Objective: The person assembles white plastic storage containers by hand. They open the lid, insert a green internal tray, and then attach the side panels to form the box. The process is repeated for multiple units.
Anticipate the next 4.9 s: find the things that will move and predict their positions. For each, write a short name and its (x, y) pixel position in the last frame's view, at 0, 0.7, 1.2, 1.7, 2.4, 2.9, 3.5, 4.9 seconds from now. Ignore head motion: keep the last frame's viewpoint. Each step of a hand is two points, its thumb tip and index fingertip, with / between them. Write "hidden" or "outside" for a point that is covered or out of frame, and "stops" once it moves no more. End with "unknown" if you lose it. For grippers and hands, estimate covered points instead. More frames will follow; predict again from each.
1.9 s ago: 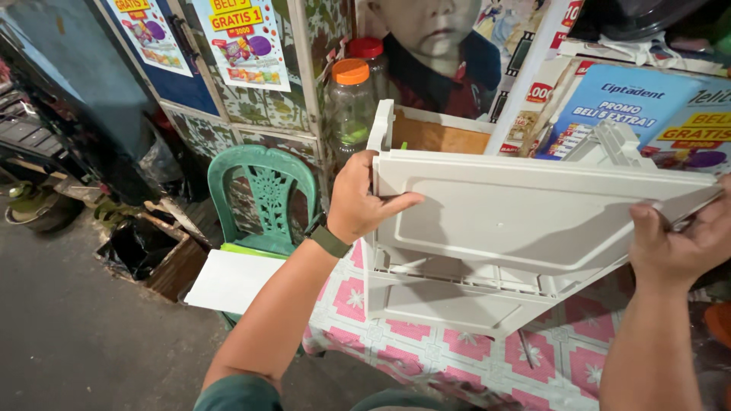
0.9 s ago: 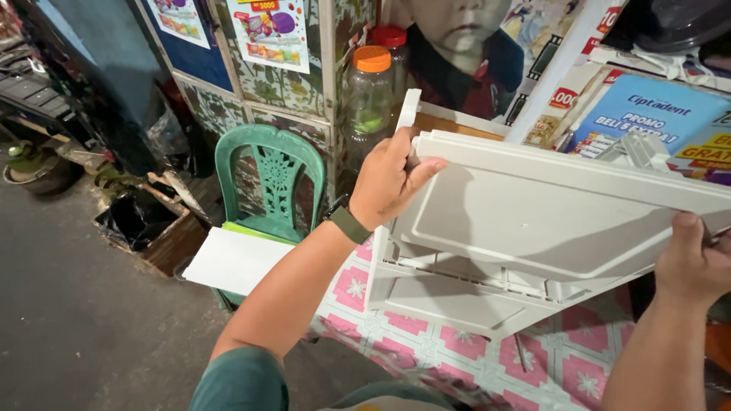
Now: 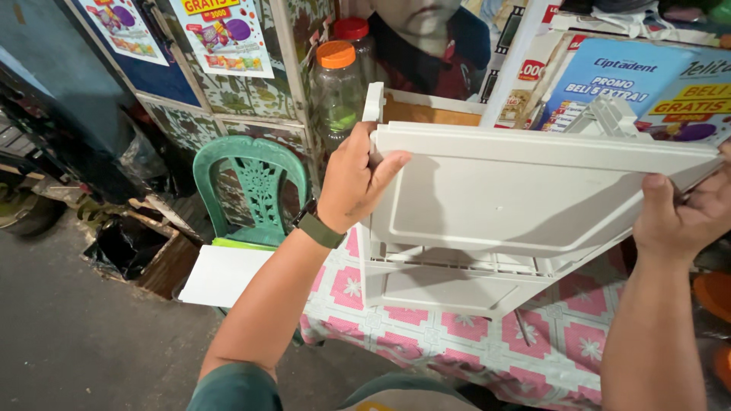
white plastic panel: (516, 192) (502, 198) (501, 204) (497, 211) (497, 219) (490, 224) (490, 225) (497, 220)
left hand: (406, 155)/(381, 123) (394, 162)/(379, 127) (395, 169)/(375, 139) (402, 174)/(384, 144) (410, 173)/(392, 163) (405, 170)/(391, 169) (373, 156)/(385, 142) (387, 159)/(374, 166)
right hand: (653, 177)/(712, 144) (650, 182)/(711, 164) (637, 189)/(698, 174) (630, 192)/(673, 173) (626, 198)/(649, 186) (627, 198)/(634, 198) (630, 190)/(636, 192) (699, 164)/(658, 170)

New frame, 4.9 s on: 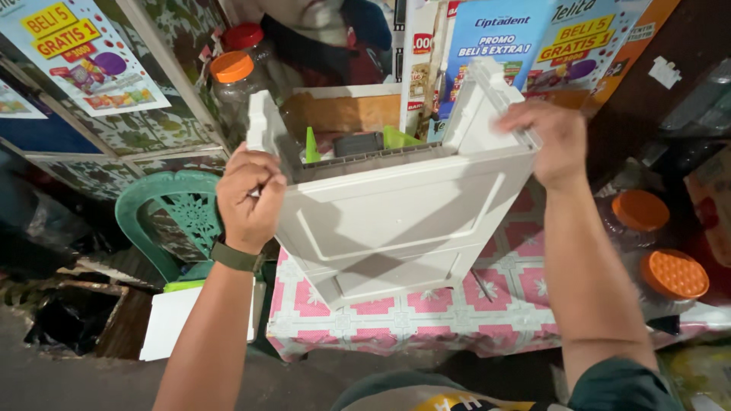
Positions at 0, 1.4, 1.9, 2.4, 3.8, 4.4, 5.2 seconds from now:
white plastic panel: (402, 210) (377, 215) (373, 219) (375, 218) (410, 204) (402, 210) (400, 214)
white plastic storage container frame: (394, 265) (380, 267) (374, 269) (376, 267) (392, 259) (388, 264) (388, 270)
left hand: (280, 177)/(268, 188) (288, 173)/(283, 178) (310, 196)/(276, 174) (310, 200)/(274, 173) (347, 201)/(310, 183) (344, 190)/(300, 198) (298, 174)/(282, 176)
right hand: (559, 114)/(531, 125) (366, 143)/(384, 149) (354, 154)/(379, 159) (362, 156)/(383, 157) (469, 121)/(474, 83) (539, 82)/(505, 89) (544, 119)/(526, 142)

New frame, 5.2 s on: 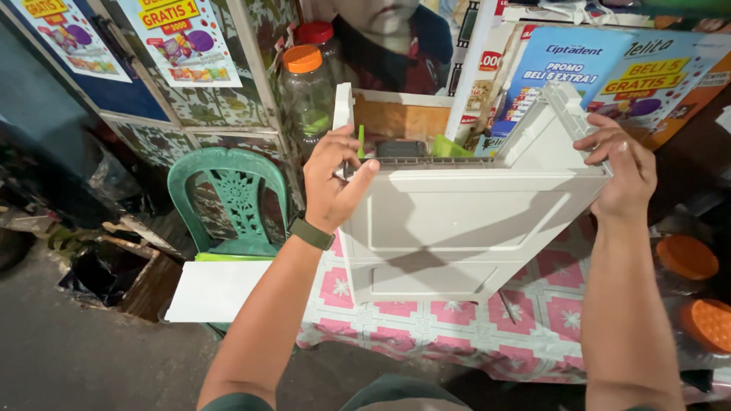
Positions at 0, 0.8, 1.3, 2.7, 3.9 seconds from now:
white plastic panel: (459, 213) (460, 209) (463, 213) (495, 212) (484, 207)
white plastic storage container frame: (428, 269) (427, 265) (419, 268) (475, 242) (488, 253)
left hand: (372, 160)/(356, 161) (360, 156)/(350, 158) (362, 161)/(348, 166) (424, 207)/(409, 212) (423, 193)/(408, 198)
right hand: (618, 142)/(592, 163) (642, 125)/(605, 132) (601, 143)/(585, 144) (609, 107)/(610, 129) (599, 145)/(565, 128)

